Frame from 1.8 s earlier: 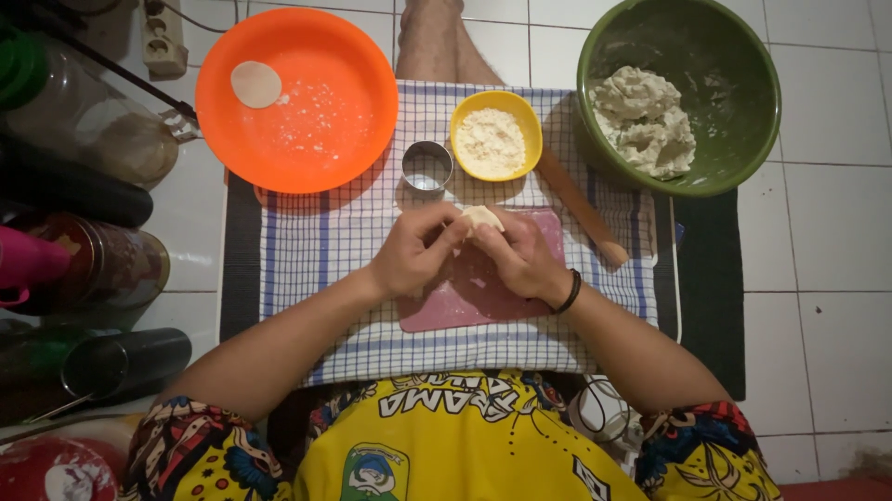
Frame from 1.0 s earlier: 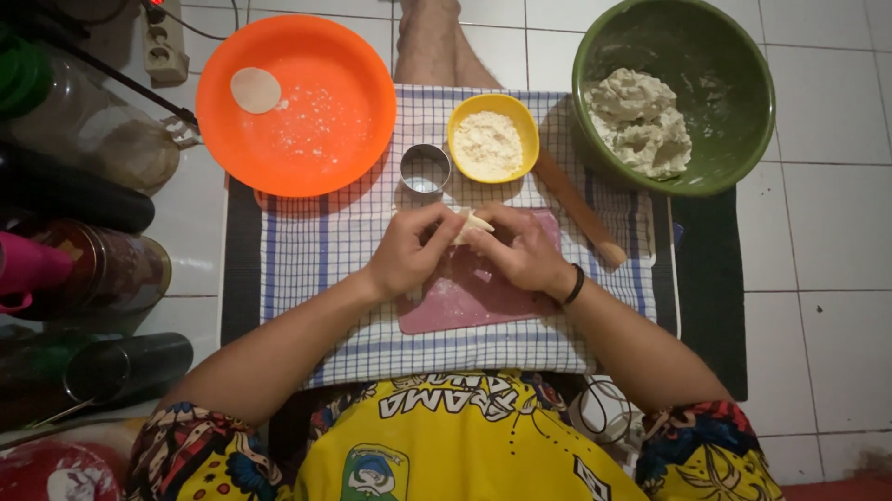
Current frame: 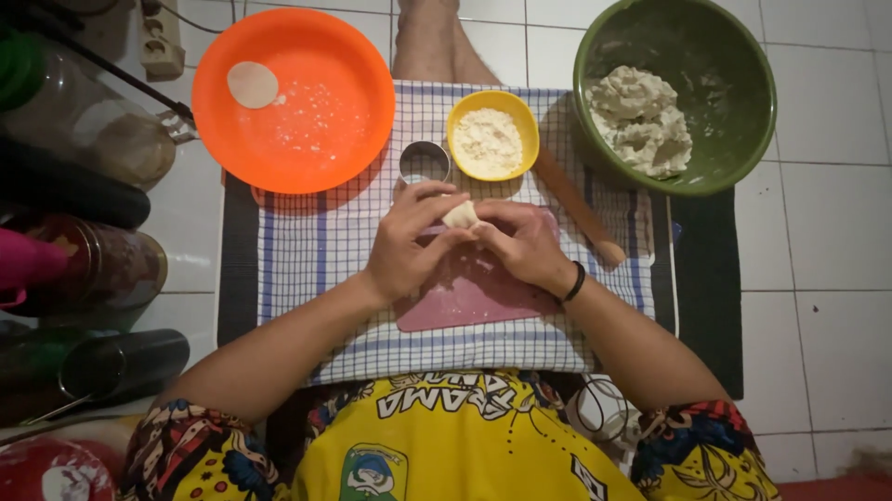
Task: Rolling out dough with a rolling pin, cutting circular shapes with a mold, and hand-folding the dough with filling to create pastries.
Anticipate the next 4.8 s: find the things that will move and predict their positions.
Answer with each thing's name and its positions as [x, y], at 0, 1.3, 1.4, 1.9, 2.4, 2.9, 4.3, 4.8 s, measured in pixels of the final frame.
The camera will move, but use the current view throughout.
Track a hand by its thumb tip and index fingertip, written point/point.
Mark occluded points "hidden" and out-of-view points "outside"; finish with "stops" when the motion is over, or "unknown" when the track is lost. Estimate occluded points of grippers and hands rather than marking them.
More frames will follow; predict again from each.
small piece of pale dough: [461, 216] [469, 227] [472, 228] [456, 215] [473, 210] [475, 202] [481, 217] [468, 215]
round metal cutter ring: [425, 164] [425, 164] [425, 164] [425, 164] [425, 164] [432, 160] [420, 134] [420, 134]
left hand: [474, 233]/[468, 194] [459, 219]/[469, 212] [466, 232]/[471, 215] [465, 208]/[460, 193] [479, 224]/[476, 197] [466, 211]/[447, 158] [478, 221]/[476, 203] [462, 207]/[456, 189]
right hand: [470, 226]/[467, 222] [475, 224]/[469, 207] [475, 221]/[471, 207] [465, 237]/[458, 206] [473, 219]/[475, 192] [479, 205]/[471, 184] [469, 227]/[457, 211] [457, 243]/[455, 194]

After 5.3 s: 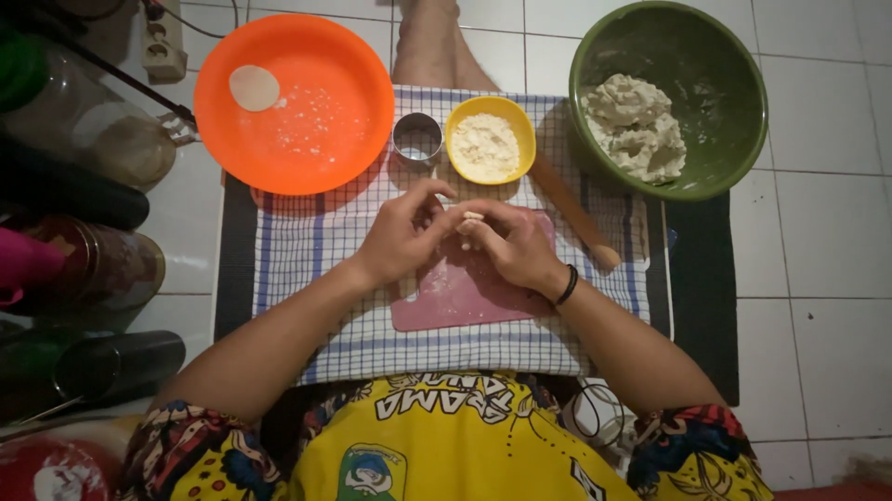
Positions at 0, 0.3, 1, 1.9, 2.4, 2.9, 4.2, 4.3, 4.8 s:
left hand: [463, 215]/[457, 197] [459, 210]/[455, 197] [461, 218]/[457, 200] [470, 229]/[462, 214] [458, 219]/[457, 220] [457, 219]/[462, 220] [461, 229]/[462, 230] [459, 228]/[460, 229] [457, 218]/[456, 220]
right hand: [464, 225]/[452, 208] [455, 238]/[450, 208] [459, 236]/[446, 215] [453, 241]/[449, 203] [447, 239]/[450, 205] [462, 228]/[478, 251] [468, 227]/[484, 255] [468, 226]/[486, 254] [458, 240]/[466, 251]

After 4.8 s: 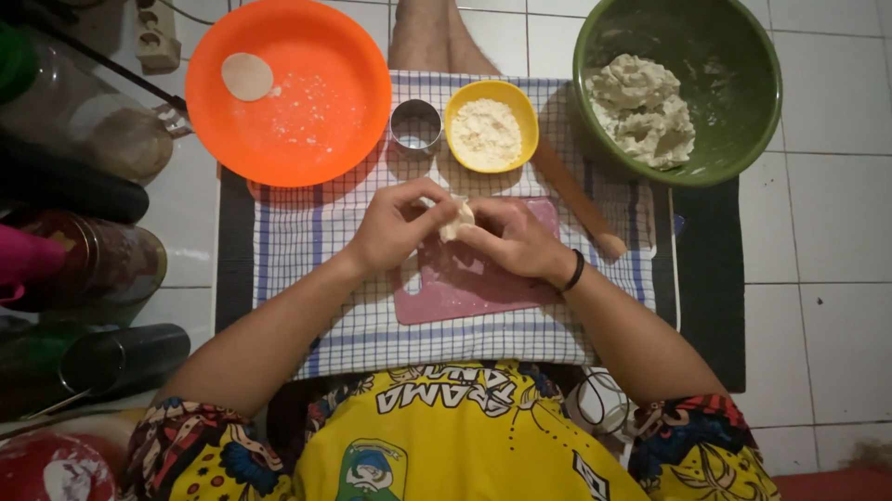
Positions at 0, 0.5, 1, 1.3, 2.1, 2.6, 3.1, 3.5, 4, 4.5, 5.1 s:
right hand: [457, 232]/[465, 243] [467, 220]/[474, 249] [456, 234]/[471, 248] [456, 223]/[464, 240] [445, 246]/[469, 246] [452, 229]/[464, 244] [450, 232]/[460, 226] [459, 223]/[467, 228] [452, 230]/[467, 233] [457, 222]/[470, 242] [454, 234]/[474, 249]

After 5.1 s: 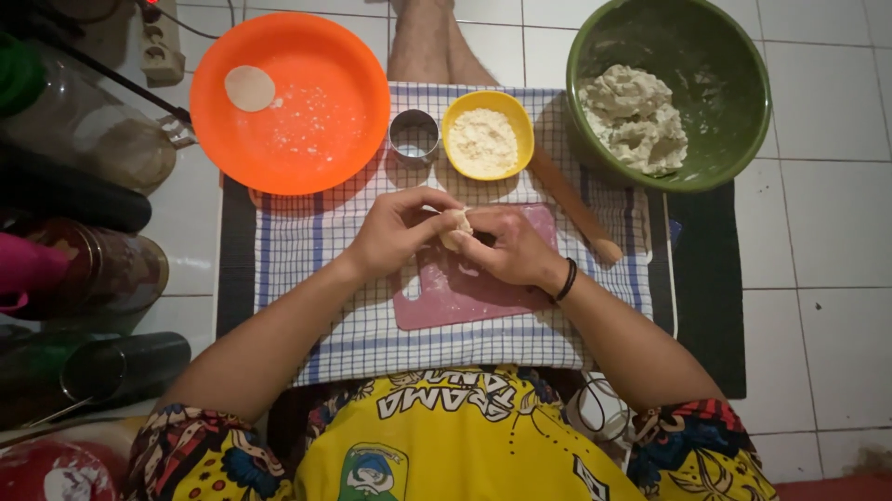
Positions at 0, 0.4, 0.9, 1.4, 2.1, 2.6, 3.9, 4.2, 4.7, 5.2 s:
small piece of pale dough: [456, 228] [455, 228] [455, 221] [454, 223] [455, 226] [452, 228] [462, 228] [477, 227] [560, 218] [669, 84]
left hand: [457, 218]/[463, 202] [453, 219]/[458, 210] [451, 213]/[452, 202] [453, 219]/[459, 206] [455, 225]/[457, 215] [460, 236]/[457, 220] [481, 232]/[478, 229] [484, 229]/[476, 232] [560, 234]/[576, 224] [675, 94]/[690, 88]
right hand: [452, 238]/[472, 252] [455, 234]/[469, 252] [447, 236]/[467, 255] [452, 235]/[470, 249] [441, 245]/[464, 253] [450, 245]/[471, 256] [498, 262]/[504, 257] [644, 195]/[640, 194] [700, 125]/[703, 99] [679, 143]/[679, 137]

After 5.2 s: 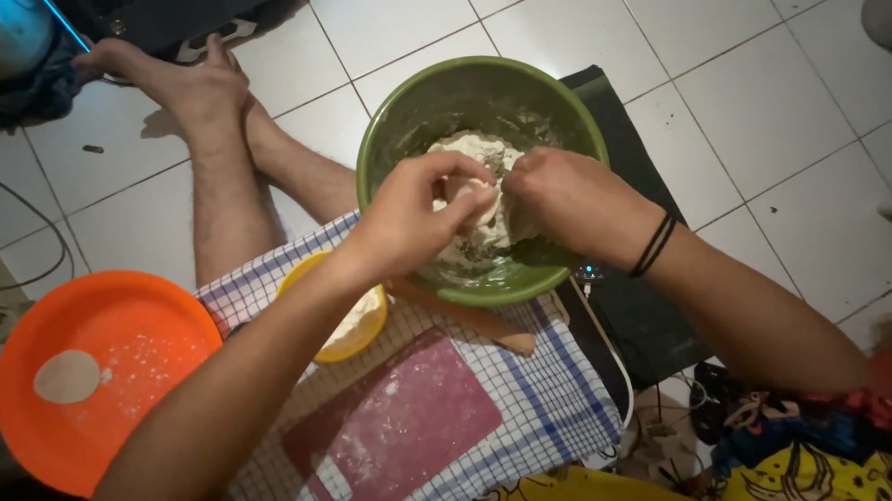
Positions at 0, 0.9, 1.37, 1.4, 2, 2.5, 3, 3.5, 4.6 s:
small piece of pale dough: [471, 193] hidden hidden hidden hidden [396, 424] [365, 430] [356, 428] [372, 416]
left hand: [482, 202]/[493, 187] [489, 250]/[498, 202] [483, 249]/[494, 202] [482, 249]/[494, 204] [439, 293]/[433, 274] [387, 425]/[390, 399] [366, 423]/[375, 406] [372, 451]/[379, 393] [376, 432]/[375, 406]
right hand: [526, 207]/[523, 202] [532, 187]/[528, 186] [532, 172]/[530, 167] [533, 167]/[531, 161] [541, 160]/[529, 146] [550, 235]/[537, 225] [391, 451]/[370, 442] [378, 446]/[351, 441] [476, 174]/[468, 145]

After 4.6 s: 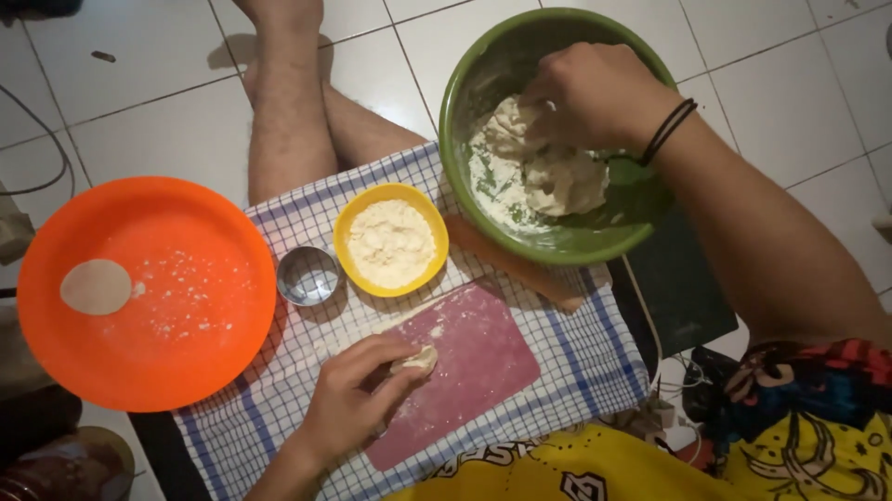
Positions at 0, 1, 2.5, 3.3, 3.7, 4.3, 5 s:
small piece of pale dough: [418, 362] [397, 375] [374, 353] [374, 354] [368, 339] [370, 344] [375, 336]
left hand: [422, 377]/[422, 353] [405, 379]/[404, 367] [384, 369]/[383, 321] [362, 361]/[361, 359] [392, 419]/[385, 422] [365, 370]/[358, 371] [354, 349]/[355, 315]
right hand: [540, 135]/[534, 104] [441, 348]/[421, 302] [372, 362]/[382, 375] [386, 331]/[361, 325] [384, 342]/[351, 314] [389, 331]/[360, 307] [390, 318]/[361, 300]

